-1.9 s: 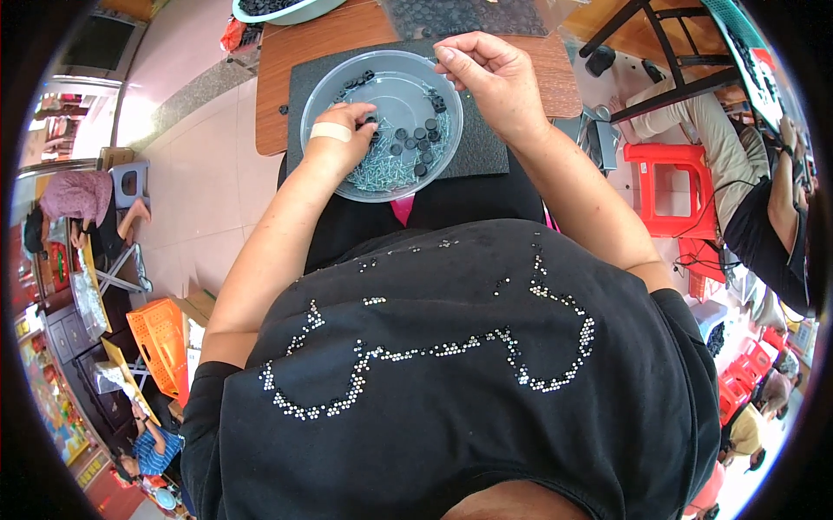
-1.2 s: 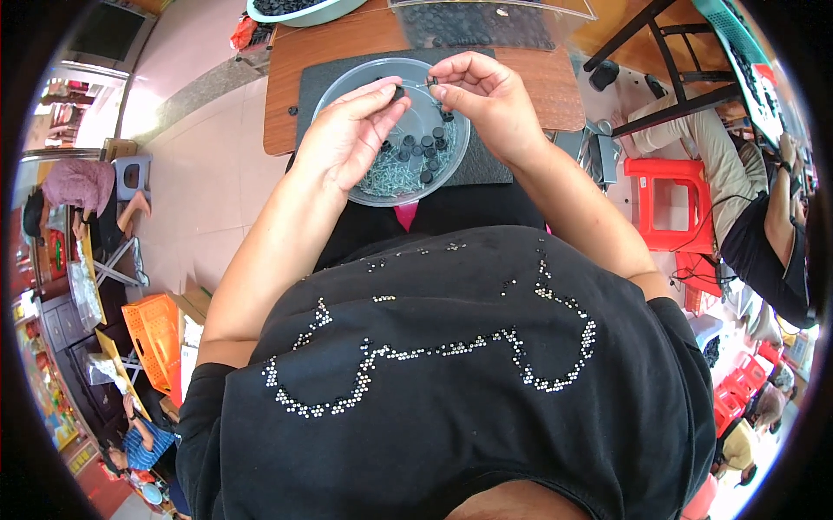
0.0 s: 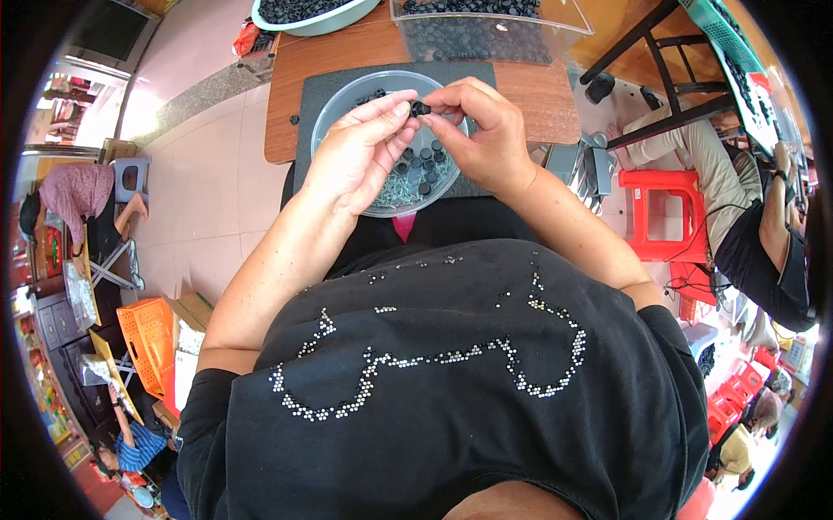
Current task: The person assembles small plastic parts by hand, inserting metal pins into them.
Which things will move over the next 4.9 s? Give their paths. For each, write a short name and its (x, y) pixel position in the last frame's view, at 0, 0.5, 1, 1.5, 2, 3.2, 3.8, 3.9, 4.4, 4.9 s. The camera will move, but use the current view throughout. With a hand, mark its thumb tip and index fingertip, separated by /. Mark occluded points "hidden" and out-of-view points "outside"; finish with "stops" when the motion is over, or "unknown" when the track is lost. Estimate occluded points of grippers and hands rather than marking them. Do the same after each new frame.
black round plastic cap: (416, 108) (416, 104) (418, 101) (417, 102) (418, 106) (416, 114) (418, 122) (419, 124) (424, 130) hidden
small black plastic insert: (426, 109) (426, 106) (426, 105) (424, 106) (422, 111) (421, 118) (422, 127) (423, 129) hidden hidden
left hand: (403, 102)/(417, 93) (403, 102)/(416, 88) (410, 103)/(420, 84) (418, 110)/(424, 85) (417, 112)/(427, 86) (412, 129)/(419, 95) (409, 132)/(421, 99) (408, 133)/(421, 100) (412, 150)/(426, 112) (374, 170)/(388, 159)
right hand: (435, 116)/(435, 99) (438, 116)/(439, 100) (436, 115)/(438, 100) (437, 116)/(439, 101) (440, 117)/(435, 106) (427, 125)/(423, 104) (428, 134)/(431, 113) (427, 136)/(432, 115) (429, 140)/(436, 123) (467, 83)/(464, 85)

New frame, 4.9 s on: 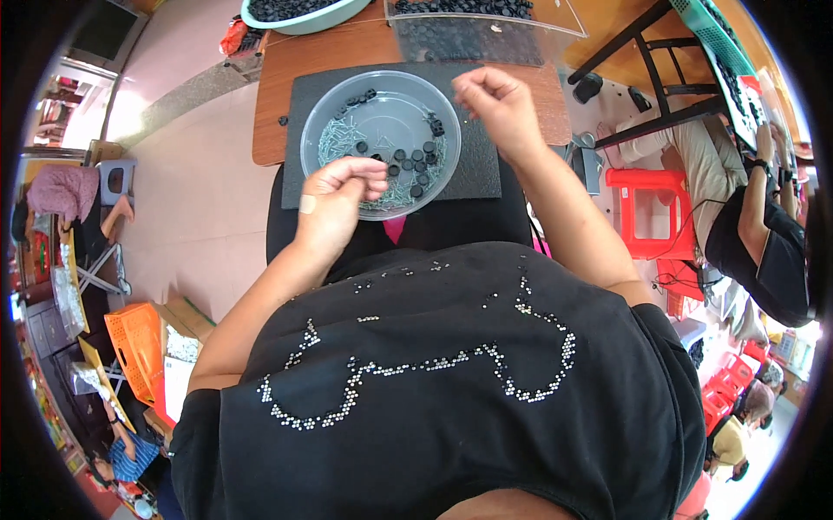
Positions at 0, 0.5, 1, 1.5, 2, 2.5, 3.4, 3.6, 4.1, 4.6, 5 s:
small black plastic insert: hidden hidden hidden hidden hidden (385, 116) (375, 185) (366, 172) (353, 165) (358, 167) (358, 173)
thin metal pin: hidden hidden hidden hidden hidden hidden hidden hidden hidden (372, 147) (358, 163)
left hand: (366, 171)/(382, 160) (265, 166)/(273, 153) (256, 172)/(263, 157) (265, 174)/(272, 159) (279, 179)/(287, 164) (282, 181)/(292, 166) (371, 176)/(382, 168) (358, 167)/(371, 160) (346, 160)/(358, 151) (357, 169)/(362, 152) (365, 178)/(361, 139)
right hand: (462, 84)/(459, 85) (481, 74)/(474, 76) (439, 134)/(435, 129) (394, 157)/(386, 143) (384, 103)/(383, 97) (389, 114)/(386, 106) (381, 187)/(382, 176) (399, 125)/(400, 120) (420, 109)/(420, 102) (384, 145)/(380, 141) (365, 162)/(370, 162)

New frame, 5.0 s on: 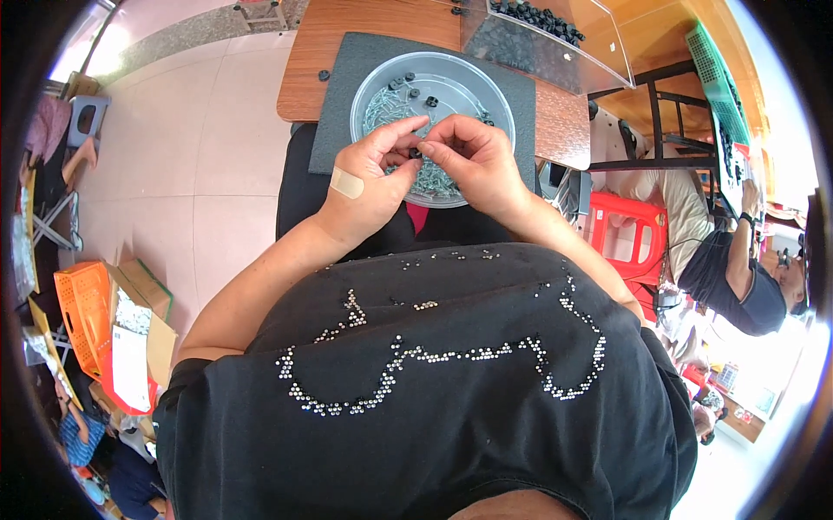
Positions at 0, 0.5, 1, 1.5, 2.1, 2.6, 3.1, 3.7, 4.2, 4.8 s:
small black plastic insert: (414, 152) (414, 160) hidden hidden (487, 117) (492, 122) stops
black round plastic cap: hidden hidden hidden (416, 124) (424, 104) (476, 113) (483, 117) (488, 118) (492, 117) (496, 116)
left hand: (420, 158)/(427, 118) (421, 163)/(432, 110) (418, 169)/(419, 116) (425, 188)/(447, 140) (426, 107)/(429, 99) (468, 103)/(476, 96) (476, 111)/(481, 103) (475, 110)/(482, 100) (477, 111)/(485, 100) (480, 113)/(490, 99)
right hand: (429, 143)/(432, 144) (429, 155)/(439, 152) (427, 167)/(424, 158) (436, 182)/(431, 167) (487, 125)/(496, 116) (493, 131)/(502, 117) (493, 132)/(504, 120) (496, 134)/(514, 125) (502, 135)/(518, 128) (504, 133)/(518, 129)

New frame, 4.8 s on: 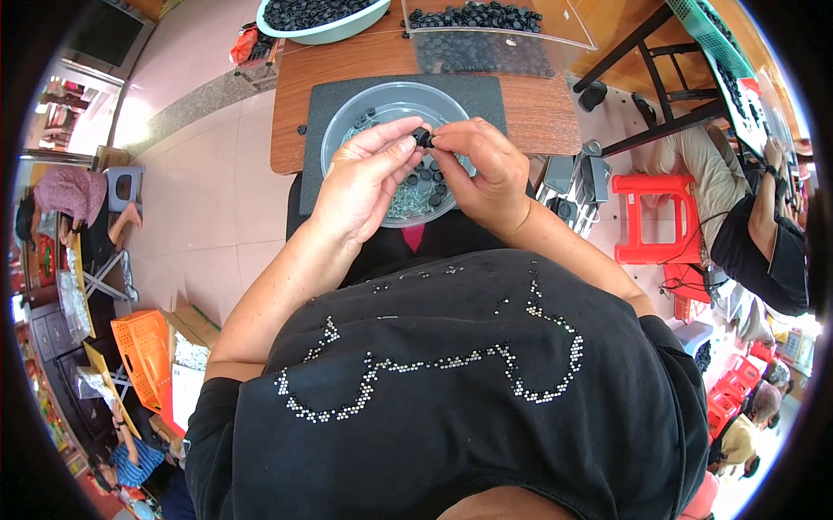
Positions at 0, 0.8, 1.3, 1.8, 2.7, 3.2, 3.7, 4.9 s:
black round plastic cap: (420, 135) (420, 139) (424, 141) (420, 144) (418, 147) (424, 147) outside hidden
left hand: (410, 136)/(422, 119) (409, 139)/(423, 121) (420, 147)/(431, 125) (418, 150)/(428, 127) (416, 156)/(421, 127) (405, 160)/(404, 122) (336, 169)/(340, 146) (373, 173)/(384, 164)
right hand: (441, 147)/(446, 140) (441, 152)/(446, 146) (442, 152)/(448, 144) (434, 156)/(436, 142) (426, 158)/(431, 140) (426, 156)/(435, 137) (486, 10)/outside (430, 146)/(429, 139)

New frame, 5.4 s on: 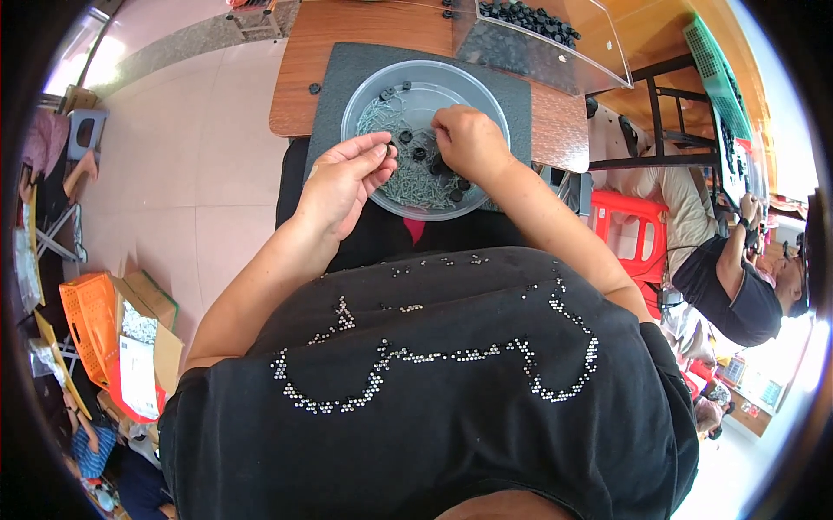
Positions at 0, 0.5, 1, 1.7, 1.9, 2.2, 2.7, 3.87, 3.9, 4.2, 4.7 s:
small black plastic insert: (391, 147) (393, 151) (397, 146) (405, 151) (407, 159) (416, 171) (403, 133) (407, 152) (407, 152) (408, 158) (412, 147)
black round plastic cap: hidden hidden hidden hidden hidden hidden hidden (409, 136) (406, 140) (405, 160) (403, 158)
thin metal pin: hidden hidden (409, 128) (403, 147) (407, 157) hidden hidden hidden hidden hidden hidden
left hand: (386, 146)/(394, 137) (391, 152)/(399, 140) (390, 144)/(404, 136) (397, 147)/(414, 141) (400, 154)/(417, 147) (407, 161)/(424, 153) (376, 145)/(384, 128) (384, 144)/(394, 134) (385, 143)/(396, 134) (399, 150)/(414, 145) (397, 147)/(412, 142)
right hand: (444, 126)/(443, 124) (433, 132)/(429, 127) (421, 134)/(419, 130) (421, 151)/(418, 143) (422, 160)/(418, 153) (425, 173)/(420, 160) (413, 136)/(410, 126) (418, 138)/(413, 125) (416, 141)/(411, 126) (413, 165)/(402, 138) (424, 158)/(406, 134)

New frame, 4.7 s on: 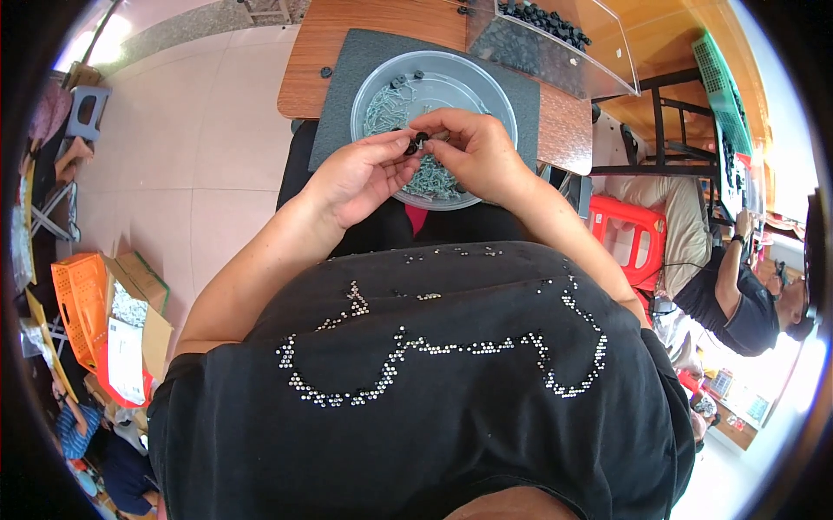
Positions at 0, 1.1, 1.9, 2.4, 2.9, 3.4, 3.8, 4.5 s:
black round plastic cap: (411, 147) (412, 129) (418, 129) stops
left hand: (406, 136)/(421, 132) (399, 124)/(414, 111) (406, 128)/(422, 115) stops
right hand: (433, 148)/(416, 122) (432, 142)/(437, 124) (437, 144)/(443, 133) (442, 141)/(446, 132) (436, 143)/(449, 131) (437, 137)/(447, 130) (433, 136)/(442, 132) (429, 140)/(435, 122)

